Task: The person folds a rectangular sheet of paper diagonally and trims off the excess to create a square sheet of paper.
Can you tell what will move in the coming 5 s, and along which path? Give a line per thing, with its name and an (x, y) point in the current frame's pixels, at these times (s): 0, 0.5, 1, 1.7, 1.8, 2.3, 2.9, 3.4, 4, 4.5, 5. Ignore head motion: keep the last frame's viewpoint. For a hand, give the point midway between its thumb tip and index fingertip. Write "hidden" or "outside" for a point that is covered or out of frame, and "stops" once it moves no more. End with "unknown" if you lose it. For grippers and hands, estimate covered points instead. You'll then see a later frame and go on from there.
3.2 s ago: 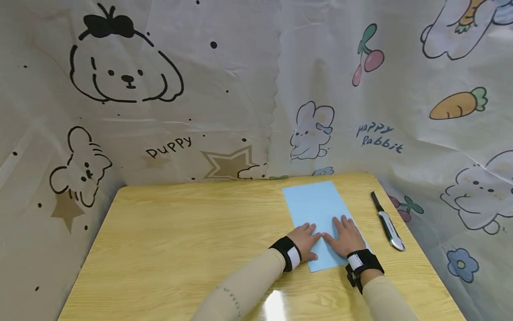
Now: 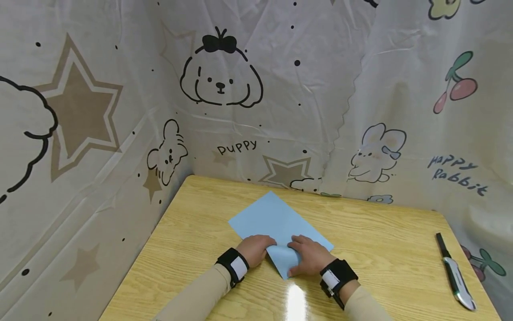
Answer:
light blue sheet of paper: (278, 232) (280, 230) (275, 223) stops
left hand: (266, 244) (264, 246) (259, 239) (254, 233) (254, 232) (259, 229) (268, 237) stops
right hand: (282, 253) (295, 252) (296, 245) (296, 220) (288, 224) (275, 241) (276, 237) (286, 243) (282, 243) stops

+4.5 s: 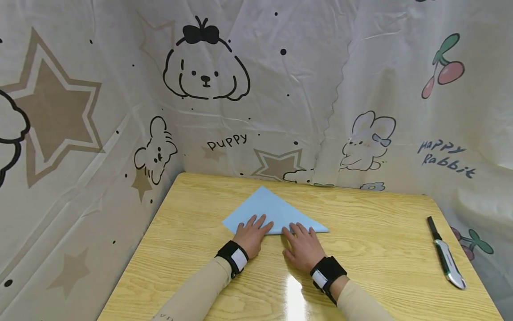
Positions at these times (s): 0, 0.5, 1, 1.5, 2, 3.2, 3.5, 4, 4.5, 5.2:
left hand: (261, 228) (263, 228) (264, 227) (264, 226) (265, 224) (265, 224) (265, 222) (265, 223) (270, 233) (273, 237)

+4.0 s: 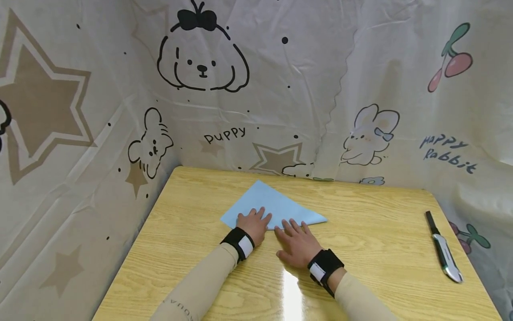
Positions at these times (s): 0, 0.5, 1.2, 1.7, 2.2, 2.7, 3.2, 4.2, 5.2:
left hand: (264, 219) (269, 229) (272, 233) stops
right hand: (270, 236) (269, 235) (269, 235) (275, 231) (274, 232) (273, 233) (276, 232) (288, 230) (297, 230)

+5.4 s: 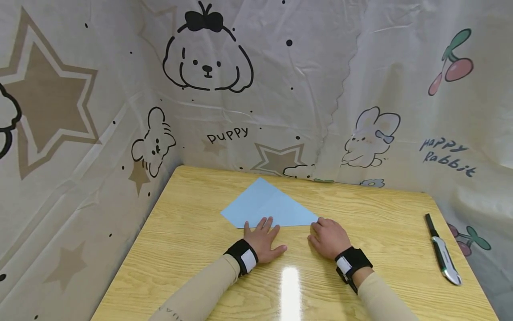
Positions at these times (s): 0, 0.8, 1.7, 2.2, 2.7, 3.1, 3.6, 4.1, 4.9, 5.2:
light blue sheet of paper: (267, 206) (267, 206) (266, 208) (266, 209) (271, 213) (280, 232) (281, 234) (281, 234) (282, 226) (286, 214)
left hand: (276, 233) (270, 233) (246, 240) (243, 235) (250, 219) (258, 222) (258, 216) (257, 211) (253, 203) (248, 194)
right hand: (303, 229) (305, 230) (309, 229) (310, 230) (300, 224) (285, 221) (283, 216) (285, 213) (293, 207) (299, 204)

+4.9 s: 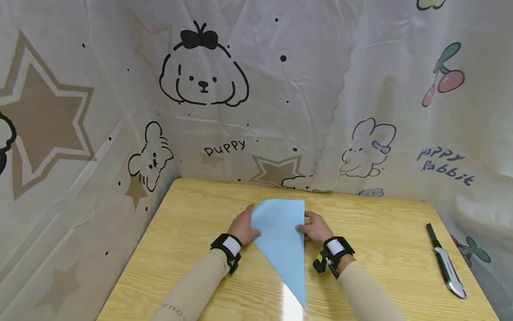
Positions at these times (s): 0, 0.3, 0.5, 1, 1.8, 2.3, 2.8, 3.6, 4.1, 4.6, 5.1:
light blue sheet of paper: (281, 237) (285, 225) (287, 220) (288, 217) (290, 220) (290, 221) (292, 223) (293, 236) (294, 211) (291, 211) (289, 212)
left hand: (251, 215) (246, 206) (251, 212) (252, 206) (254, 207) (252, 206) (247, 202) (258, 205) (265, 205) (270, 209) (275, 211)
right hand: (292, 218) (298, 214) (301, 208) (298, 207) (295, 205) (296, 204) (296, 203) (298, 209) (300, 202) (291, 208) (286, 212)

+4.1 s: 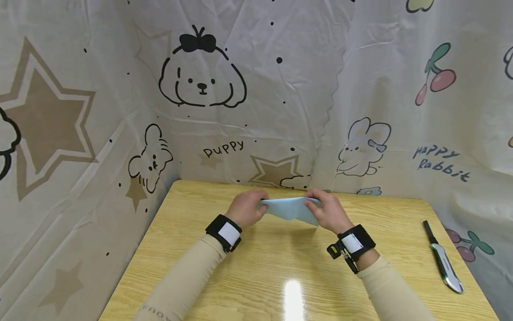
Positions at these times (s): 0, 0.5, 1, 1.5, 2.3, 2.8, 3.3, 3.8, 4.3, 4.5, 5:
left hand: (263, 203) (268, 207) (273, 210) (276, 212) (271, 214) (272, 214) (272, 214) (271, 214) (270, 212) (269, 211) (266, 212)
right hand: (297, 200) (289, 207) (284, 211) (282, 214) (283, 216) stops

